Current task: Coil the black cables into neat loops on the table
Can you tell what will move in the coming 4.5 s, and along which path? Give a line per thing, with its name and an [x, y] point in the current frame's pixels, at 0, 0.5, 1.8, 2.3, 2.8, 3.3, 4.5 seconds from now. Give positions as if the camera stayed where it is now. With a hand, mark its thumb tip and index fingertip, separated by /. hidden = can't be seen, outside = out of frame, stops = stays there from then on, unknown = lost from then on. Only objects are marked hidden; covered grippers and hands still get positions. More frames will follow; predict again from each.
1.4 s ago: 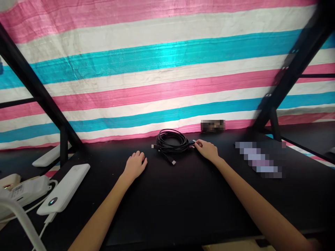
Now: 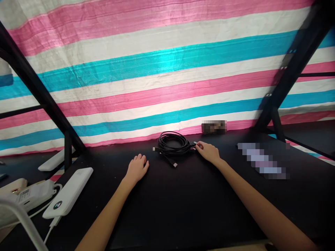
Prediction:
right hand: [196, 146]/[197, 148] [196, 146]/[197, 148] [196, 145]/[198, 146] [197, 145]/[198, 146] [197, 145]/[198, 146] [198, 145]/[199, 147] [205, 134]/[204, 138]

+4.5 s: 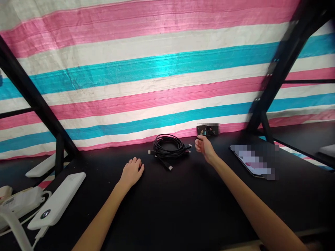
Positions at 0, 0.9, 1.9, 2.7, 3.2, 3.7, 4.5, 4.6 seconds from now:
right hand: [199, 136]/[199, 140] [198, 147]/[199, 148] [189, 159]/[191, 157] [188, 164]/[190, 164] [190, 162]/[191, 161] [190, 164]/[191, 160] [192, 159]/[191, 159] [191, 158]/[191, 159]

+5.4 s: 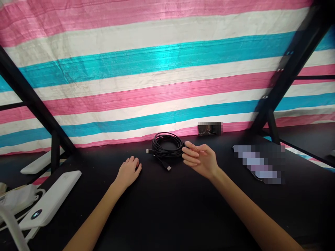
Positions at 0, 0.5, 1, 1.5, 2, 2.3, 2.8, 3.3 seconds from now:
bundle of coiled black cables: [167, 146] [167, 146] [167, 146] [167, 146] [167, 146] [167, 146] [170, 144] [143, 154]
left hand: [140, 164]/[138, 167] [140, 163]/[138, 167] [140, 163]/[138, 167] [140, 163]/[138, 167] [140, 163]/[138, 167] [143, 161]/[144, 162] [178, 159]/[177, 149] [149, 164]/[147, 160]
right hand: [195, 149]/[198, 151] [194, 147]/[198, 153] [192, 151]/[195, 152] [189, 164]/[190, 161] [191, 159]/[193, 160] [202, 137]/[207, 144] [210, 132]/[211, 139] [194, 140]/[199, 147]

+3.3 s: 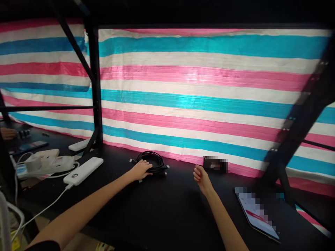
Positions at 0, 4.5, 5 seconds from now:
bundle of coiled black cables: [150, 164] [128, 158] [130, 157]
right hand: [194, 165]/[198, 173] [176, 171]/[177, 176] [176, 172]/[178, 178]

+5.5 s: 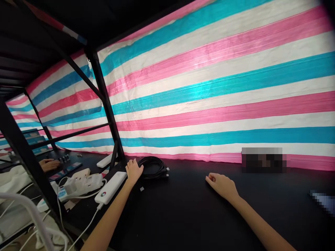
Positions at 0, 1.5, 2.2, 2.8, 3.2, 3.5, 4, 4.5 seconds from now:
single black cable: hidden [187, 177] [164, 188] [199, 201] [195, 196] [192, 195] [190, 192] [191, 177]
left hand: [142, 165]/[140, 161] [169, 164]/[171, 170] [161, 162]/[158, 168] [183, 182]/[174, 165] [186, 190]/[190, 182] [178, 184]/[183, 181] [171, 172]/[173, 171] [154, 159]/[150, 161]
right hand: [208, 176]/[212, 185] [215, 170]/[211, 169] [241, 165]/[243, 168] [203, 182]/[206, 178] [204, 177]/[198, 175] [201, 179]/[196, 179] [203, 178]/[200, 178] [221, 165]/[219, 167]

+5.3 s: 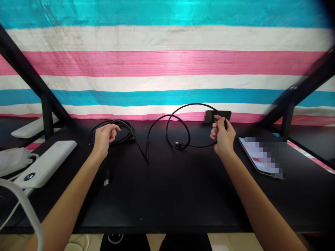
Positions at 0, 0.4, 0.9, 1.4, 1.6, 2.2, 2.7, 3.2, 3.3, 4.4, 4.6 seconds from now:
single black cable: [165, 132] [165, 132] [164, 130] [163, 135] [164, 136] [168, 142] [169, 144] [169, 145] [169, 146] [167, 168] [167, 169]
left hand: [116, 127]/[118, 131] [116, 126]/[115, 132] [115, 122]/[110, 132] [130, 127]/[123, 140] [128, 126]/[121, 138] [139, 132]/[139, 133] [150, 144]/[148, 130] [150, 145]/[146, 129] [150, 146]/[147, 130] [157, 151]/[158, 144] [156, 151]/[158, 151]
right hand: [221, 115]/[214, 117] [215, 118]/[209, 119] [211, 122]/[205, 121] [185, 129]/[175, 128] [183, 133]/[176, 130] [187, 126]/[176, 127] [178, 137]/[177, 129] [184, 139]/[188, 122] [185, 141]/[185, 124] [172, 142]/[167, 140] [171, 143]/[169, 145]

